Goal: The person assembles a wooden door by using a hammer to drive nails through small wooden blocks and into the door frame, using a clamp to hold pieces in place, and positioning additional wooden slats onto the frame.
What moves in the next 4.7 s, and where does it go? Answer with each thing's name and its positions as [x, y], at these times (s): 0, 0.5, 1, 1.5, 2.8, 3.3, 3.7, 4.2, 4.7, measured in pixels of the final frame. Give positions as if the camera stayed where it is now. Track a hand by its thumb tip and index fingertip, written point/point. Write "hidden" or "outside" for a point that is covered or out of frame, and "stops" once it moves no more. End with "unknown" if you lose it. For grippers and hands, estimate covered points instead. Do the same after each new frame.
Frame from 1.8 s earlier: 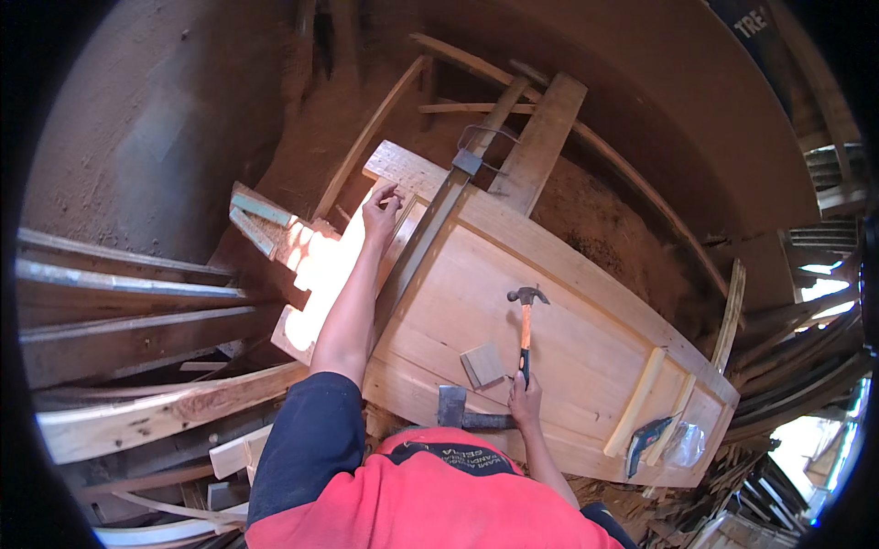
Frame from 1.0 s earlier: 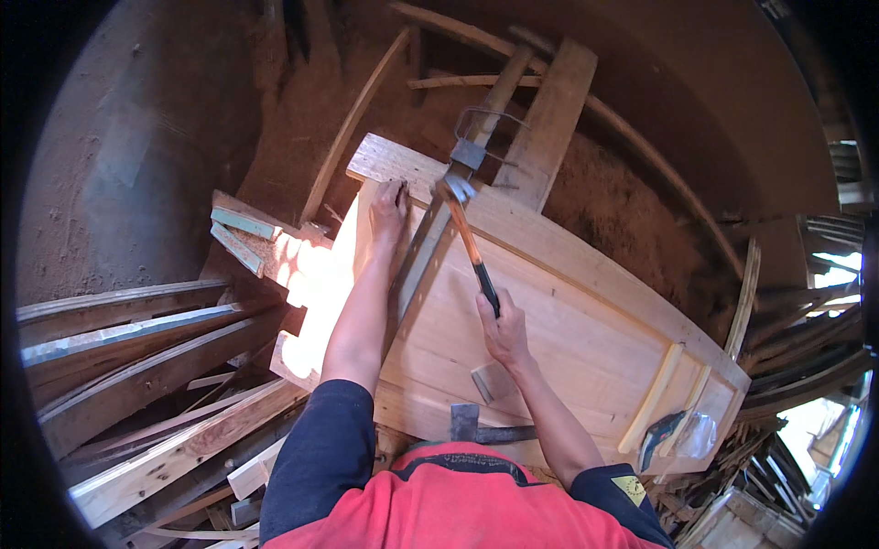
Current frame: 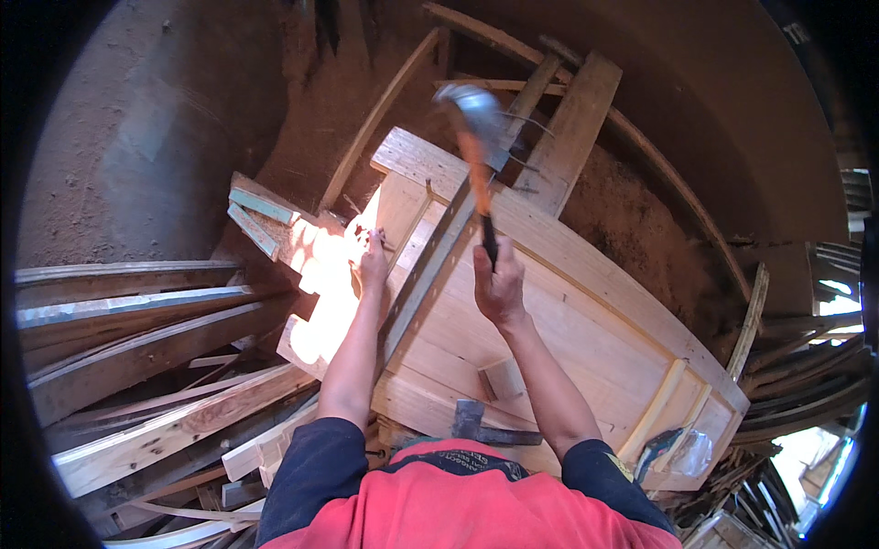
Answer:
claw hammer with orange and black handle: [479, 178] [492, 214] [501, 213] [494, 230] [516, 196] [466, 190] [449, 191] [441, 180] [447, 189]
thin nail-like peg: [386, 247] [387, 248] [410, 170] [416, 168] [419, 175] stops
left hand: [375, 229]/[382, 235] [372, 227]/[380, 227] [399, 164]/[396, 158] [413, 168]/[413, 160] [394, 216]/[388, 200] [396, 219]/[393, 203] stops
right hand: [474, 250]/[486, 246] [474, 257]/[484, 254] [500, 271]/[501, 278] [497, 284]/[499, 294] [473, 246]/[480, 234] [466, 239]/[478, 239] [467, 240]/[480, 245] [461, 236]/[475, 240] [460, 237]/[473, 242]

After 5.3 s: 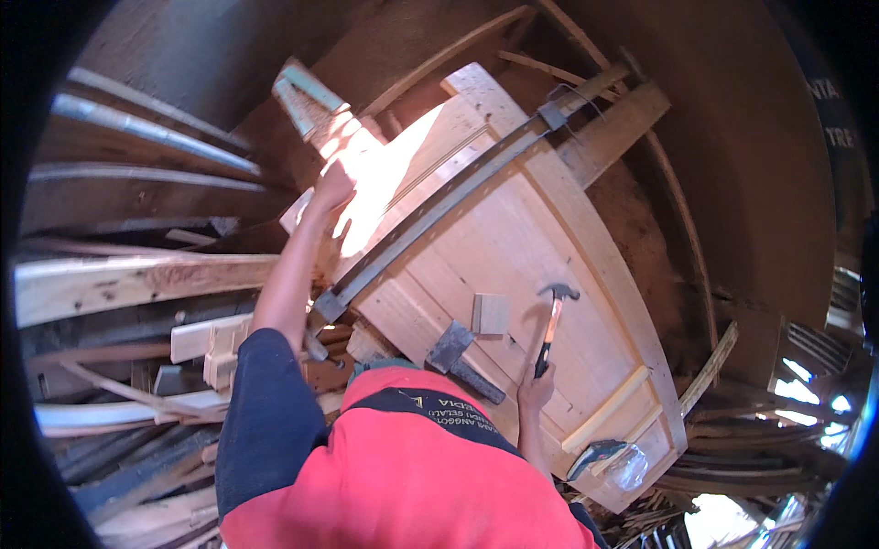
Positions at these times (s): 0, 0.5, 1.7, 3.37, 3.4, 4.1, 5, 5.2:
claw hammer with orange and black handle: [552, 327] [533, 330] [518, 310] [514, 319] stops
left hand: [362, 168]/[362, 156] [292, 323]/[309, 324] [242, 292]/[248, 285] [327, 285]/[328, 285] [326, 285]/[328, 286] [320, 247]/[327, 253] [507, 129]/[505, 119] [520, 115]/[520, 114]
right hand: [533, 363]/[543, 363] [510, 364]/[518, 366] [468, 348]/[514, 328] [504, 280]/[507, 273] [511, 271]/[513, 265] [544, 147]/[542, 155] stops

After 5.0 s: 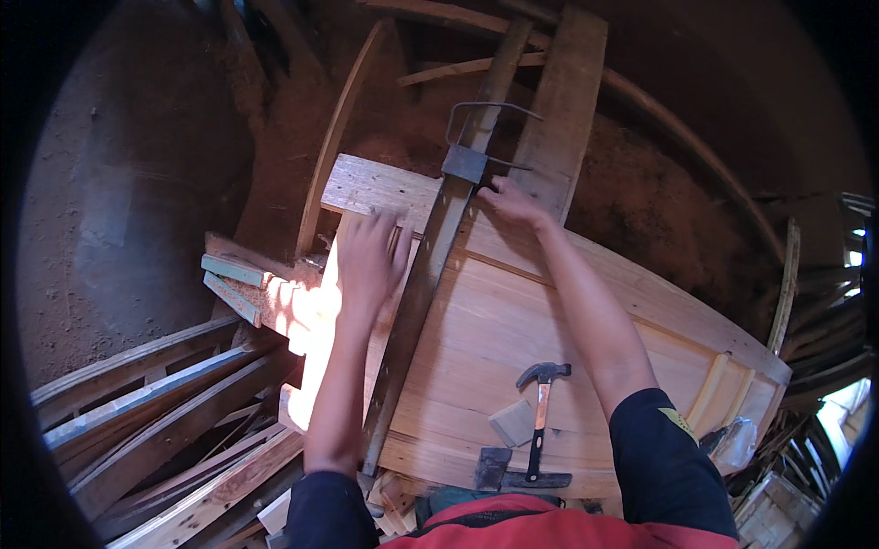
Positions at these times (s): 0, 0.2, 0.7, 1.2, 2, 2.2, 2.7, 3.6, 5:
long metal bar clamp: [424, 281] [424, 281] [422, 278] [427, 274] [420, 317] [420, 317] [420, 317] [371, 276] [453, 433]
small pale wooden spacer: hidden hidden [407, 168] [424, 166] [457, 440] [517, 463] [583, 514] hidden hidden
left hand: [406, 229]/[398, 216] [425, 177]/[427, 171] [435, 183]/[444, 179] [427, 166]/[424, 158] [445, 402]/[458, 410] [504, 440]/[529, 444] [529, 445]/[522, 432] [362, 480]/[335, 474] [458, 529]/[420, 514]
right hand: [476, 191]/[481, 189] [480, 190]/[488, 188] [459, 181]/[486, 147] [465, 177]/[487, 145] [469, 483]/[472, 457] [526, 484]/[528, 460] [593, 512]/[588, 509] [610, 489]/[612, 482] outside/[474, 539]

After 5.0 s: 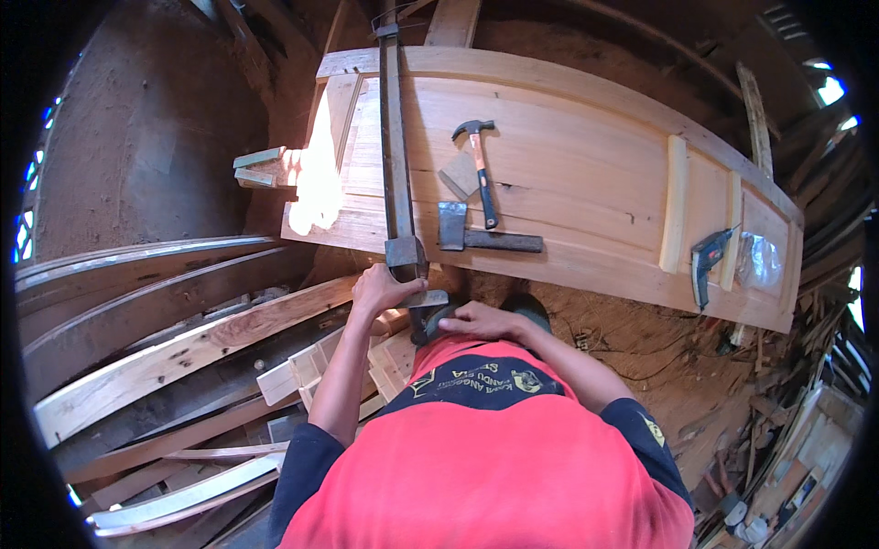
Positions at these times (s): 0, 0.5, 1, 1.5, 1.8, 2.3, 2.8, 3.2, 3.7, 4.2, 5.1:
long metal bar clamp: [394, 151] [448, 138] [429, 132] [453, 125] [542, 229] [629, 336] [676, 345] [659, 330] [627, 440] [523, 507] [378, 499]
left hand: [425, 289]/[391, 287] [455, 202]/[443, 217] [410, 82]/[426, 99] [416, 61]/[438, 78] [459, 154]/[495, 168] [594, 327]/[619, 321] [639, 333]/[661, 323] [634, 351]/[649, 338] [553, 423]/[559, 414] [481, 457]/[481, 445] [369, 488]/[373, 501]
right hand: [442, 325]/[458, 336] [491, 306]/[501, 291] [475, 318]/[488, 308] [543, 336]/[555, 317] [656, 364]/[660, 357] [769, 325]/[771, 308] [841, 311]/[854, 299] [851, 230]/[847, 198] [776, 383]/[783, 360] outside [438, 507]/[424, 506]

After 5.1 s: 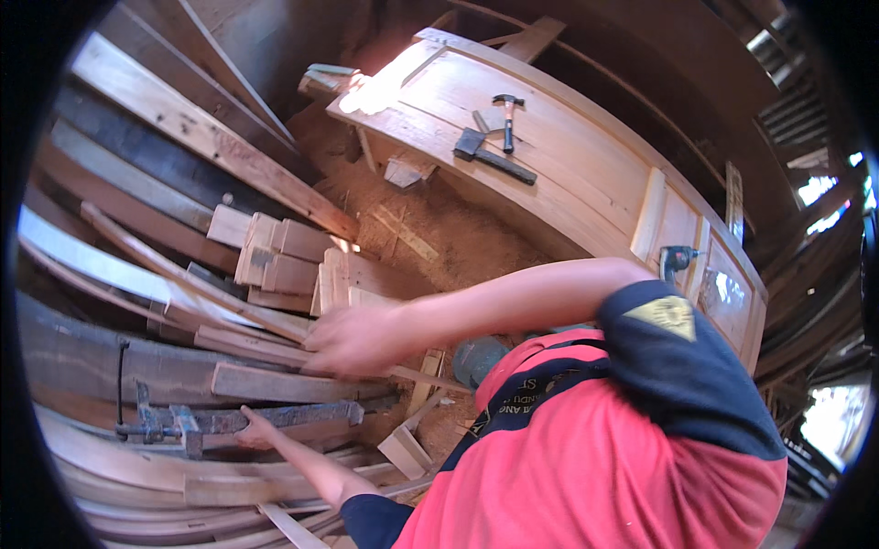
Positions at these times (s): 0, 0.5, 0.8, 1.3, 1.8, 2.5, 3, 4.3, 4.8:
claw hammer with orange and black handle: [508, 121] [508, 121] [508, 121] [504, 120] [533, 116] [517, 107] [509, 90] stops
long metal bar clamp: [247, 420] [227, 416] stops
left hand: [243, 406]/[238, 431] [259, 375]/[254, 401] [496, 300]/[491, 293] [395, 201]/[387, 205] [443, 122]/[432, 105] [441, 135]/[424, 118] [443, 137]/[424, 114] [439, 127]/[413, 106] [422, 117]/[416, 120]
right hand: [339, 375]/[320, 367] [650, 283]/[651, 282] [568, 210]/[567, 208] [495, 151]/[502, 150] [545, 139]/[548, 138] [528, 117]/[533, 113] [507, 86]/[513, 75] [494, 68]/[506, 60] [518, 115]/[524, 103]

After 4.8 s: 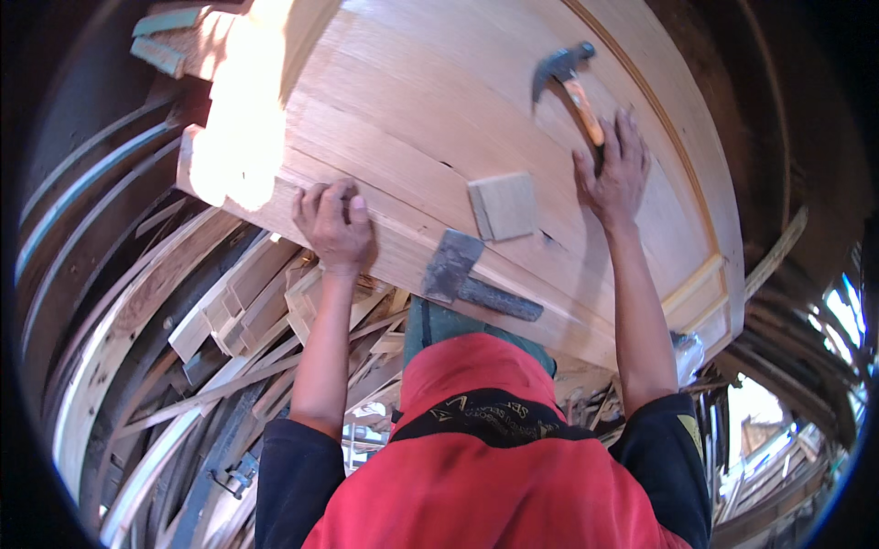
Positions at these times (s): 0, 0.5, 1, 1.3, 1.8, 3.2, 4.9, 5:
claw hammer with orange and black handle: [582, 110] [579, 114] [619, 298] [617, 352] [623, 343] [580, 376] [581, 366] [580, 368]
small square wooden block: [503, 207] [503, 207] [503, 207] [503, 207] [503, 207] [608, 335] stops
left hand: [359, 194]/[349, 182] [344, 181]/[327, 168] [496, 302]/[505, 272] [495, 297]/[511, 271] [512, 306]/[527, 280] [603, 334]/[608, 310] [573, 334]/[604, 320] [573, 335]/[604, 320]
right hand: [579, 150]/[604, 119] [578, 134]/[590, 109] [608, 313]/[613, 301] [606, 364]/[612, 358] [613, 354]/[618, 348] [572, 386]/[578, 382] [581, 371]/[591, 366] [581, 372]/[591, 367]

